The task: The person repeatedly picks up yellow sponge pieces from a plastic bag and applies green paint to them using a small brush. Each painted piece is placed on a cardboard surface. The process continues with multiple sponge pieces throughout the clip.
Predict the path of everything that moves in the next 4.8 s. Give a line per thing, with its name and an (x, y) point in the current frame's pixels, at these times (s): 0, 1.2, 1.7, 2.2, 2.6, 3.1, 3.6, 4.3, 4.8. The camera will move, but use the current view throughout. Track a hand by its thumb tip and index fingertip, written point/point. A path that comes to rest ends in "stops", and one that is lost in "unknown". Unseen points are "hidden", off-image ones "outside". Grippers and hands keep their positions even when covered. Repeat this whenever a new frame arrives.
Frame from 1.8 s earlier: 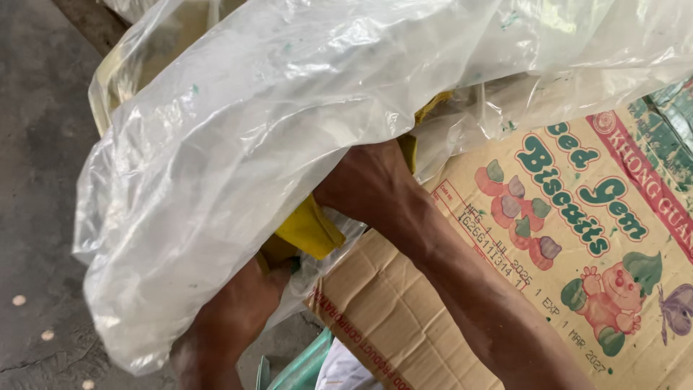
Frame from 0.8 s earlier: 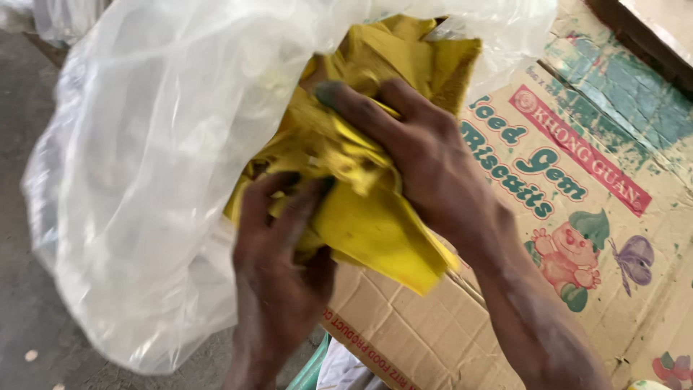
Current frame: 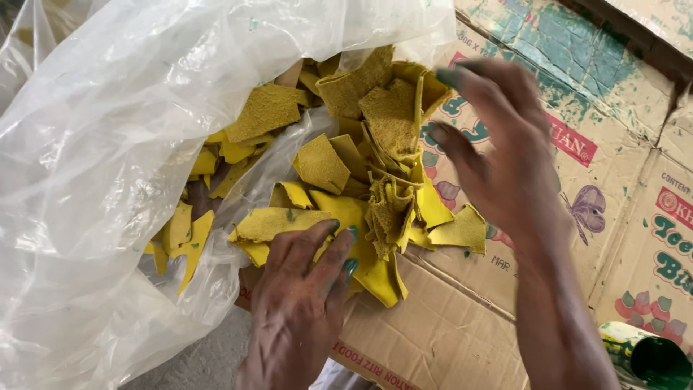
pointed triangular sponge piece: (460, 231) (460, 231) (460, 231) (460, 231) (467, 249) (498, 256) (558, 314) (547, 295) (538, 290)
left hand: (343, 277)/(348, 235) (458, 346)/(483, 314) (458, 359)/(479, 324) (476, 360)/(494, 328) (479, 278)/(490, 232) (479, 283)/(503, 260) (502, 307)/(518, 278) (471, 344)/(501, 323) (460, 337)/(493, 318)
right hand: (426, 133)/(441, 78) (500, 318)/(510, 302) (495, 332)/(503, 322) (505, 337)/(513, 325) (494, 326)/(500, 316) (489, 330)/(492, 319) (545, 387)/(554, 378) (479, 342)/(518, 301) (502, 320)/(528, 289)

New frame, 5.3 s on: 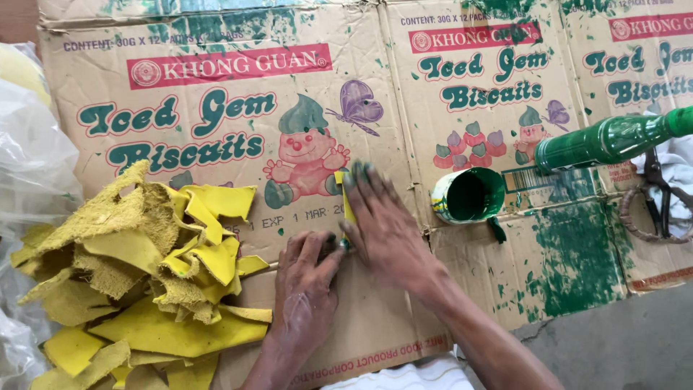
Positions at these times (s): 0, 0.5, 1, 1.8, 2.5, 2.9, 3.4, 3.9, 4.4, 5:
pointed triangular sponge piece: (346, 190) (370, 189) (378, 202) (397, 234) (388, 230) (374, 224) (362, 208) (362, 208) (362, 208) (354, 224)
small green paint dauber: (496, 230) (496, 230) (496, 230) (496, 230) (496, 230) (511, 225) (527, 218) (492, 193) (486, 188) hidden
left hand: (325, 277)/(341, 245) (336, 232)/(356, 194) (366, 172)/(365, 162) (372, 236)/(379, 193) (363, 241)/(370, 203) (347, 229)/(350, 188) (426, 238)/(412, 169) (444, 233)/(444, 166) (402, 227)/(407, 184) (337, 250)/(350, 205)
right hand: (347, 225)/(351, 180) (349, 286)/(351, 242) (384, 275)/(398, 276) (404, 244)/(413, 207) (439, 287)/(442, 266) (507, 235)/(522, 218) (531, 226)/(538, 212) (499, 196)/(497, 183) (493, 191)/(486, 182) (479, 194)/(472, 185)

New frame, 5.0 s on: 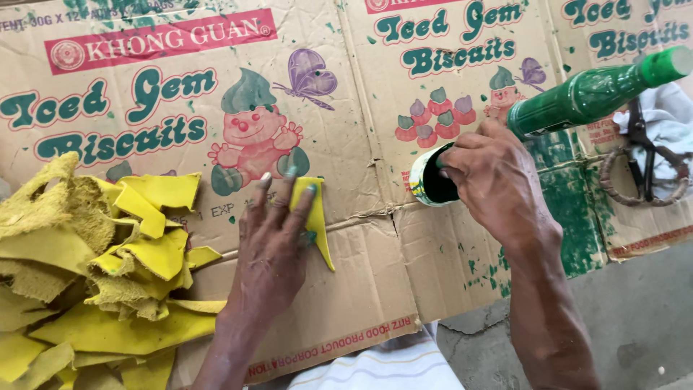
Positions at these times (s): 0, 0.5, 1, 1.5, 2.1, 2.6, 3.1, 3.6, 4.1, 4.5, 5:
pointed triangular sponge piece: (311, 211) (317, 207) (321, 203) (314, 203) (301, 210) (301, 203) (294, 207) (293, 216) (293, 206) (300, 210) (301, 206)
small green paint dauber: hidden hidden (454, 167) (396, 214) (323, 192) (320, 241) (315, 180) (295, 194) (306, 186) (317, 209) (329, 234)
left hand: (299, 239)/(309, 190) (313, 235)/(298, 193) (343, 251)/(320, 201) (322, 247)/(312, 213) (286, 213)/(283, 193) (294, 210)/(283, 192) (290, 206)/(284, 193) (282, 207)/(277, 189) (292, 212)/(283, 193) stops
right hand: (451, 173)/(443, 163) (461, 171)/(456, 166) (467, 171)/(462, 161) (415, 213)/(416, 204) (334, 195)/(333, 183) (337, 240)/(330, 229) (328, 187)/(322, 177) (316, 193)/(301, 182) (325, 190)/(313, 181) (338, 211)/(322, 201) (345, 243)/(333, 231)

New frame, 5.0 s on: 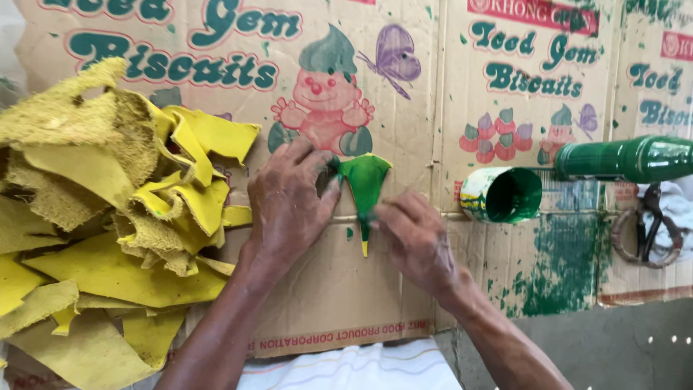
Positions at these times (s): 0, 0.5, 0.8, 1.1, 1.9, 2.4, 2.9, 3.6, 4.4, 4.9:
pointed triangular sponge piece: (365, 187) (366, 188) (367, 184) (365, 184) (365, 185) (361, 188) (364, 187) (375, 185) (459, 131) (460, 98)
small green paint dauber: (368, 220) (416, 190) (392, 155) (378, 154) (366, 248) (359, 139) (362, 287) (426, 272) (587, 283) (668, 176)
left hand: (338, 186)/(333, 167) (337, 185)/(330, 163) (337, 186)/(330, 162) (338, 187)/(330, 163) (336, 184)/(332, 163) (335, 185)/(329, 168) (334, 186)/(329, 161) (388, 230)/(344, 159) (434, 158)/(445, 84) (442, 130)/(449, 76)
right hand: (377, 232)/(372, 218) (421, 200)/(427, 188) (400, 164)/(401, 152) (387, 160)/(388, 150) (380, 255)/(374, 245) (370, 148)/(368, 135) (384, 290)/(372, 274) (432, 278)/(444, 268) (580, 284)/(618, 274) (660, 185)/outside

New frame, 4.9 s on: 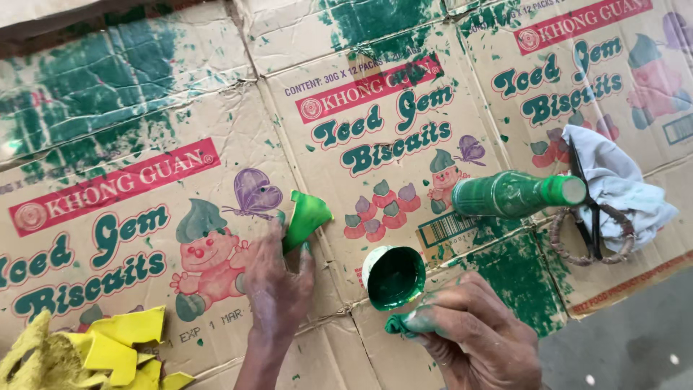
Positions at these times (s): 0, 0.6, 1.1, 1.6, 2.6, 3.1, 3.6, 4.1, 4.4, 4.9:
pointed triangular sponge piece: (305, 217) (301, 190) (437, 25) outside hidden hidden hidden hidden hidden hidden
small green paint dauber: (397, 324) (447, 244) (515, 71) (518, 63) (629, 205) (455, 309) outside outside outside outside
small cup of green paint: (393, 276) (393, 276) (393, 276) (393, 276) (393, 276) (393, 276) (378, 290) (396, 290) stops
left hand: (303, 247)/(280, 213) (295, 220)/(286, 192) (440, 48)/(419, 25) outside (390, 136)/(391, 84) (338, 328)/(320, 254) (342, 343)/(315, 288) outside outside outside
right hand: (405, 325)/(418, 306) (460, 251)/(480, 223) (524, 79)/(539, 57) (530, 70)/(542, 51) (538, 177)/(556, 157) (465, 304)/(479, 293) (363, 389)/(376, 383) outside outside outside

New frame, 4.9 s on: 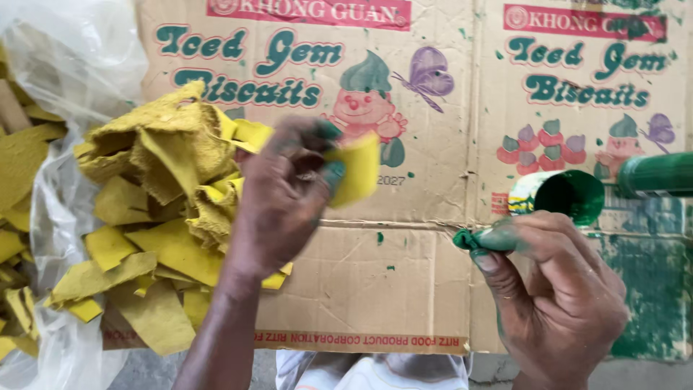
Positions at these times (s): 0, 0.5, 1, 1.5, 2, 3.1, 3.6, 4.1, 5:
small squarish sponge piece: (355, 170) (437, 216) (435, 217) (434, 219) (442, 225) (446, 227) (435, 214) (424, 224) (418, 213)
small green paint dauber: (466, 239) (493, 254) (501, 265) (519, 282) (496, 272) (507, 264) (551, 277) (488, 249) (418, 241)
left hand: (341, 172)/(335, 138) (406, 250)/(421, 196) (494, 228)/(480, 162) (411, 91)/(429, 54) (421, 254)/(432, 215) (423, 258)/(422, 215) (411, 225)/(409, 208) (401, 222)/(412, 206) (388, 232)/(394, 218)
right hand: (474, 238)/(499, 229) (502, 263)/(517, 254) (510, 270)/(524, 263) (529, 286)/(549, 280) (507, 278)/(519, 269) (518, 273)/(531, 266) (556, 280)/(576, 277) (496, 254)/(507, 246) (427, 243)/(430, 228)

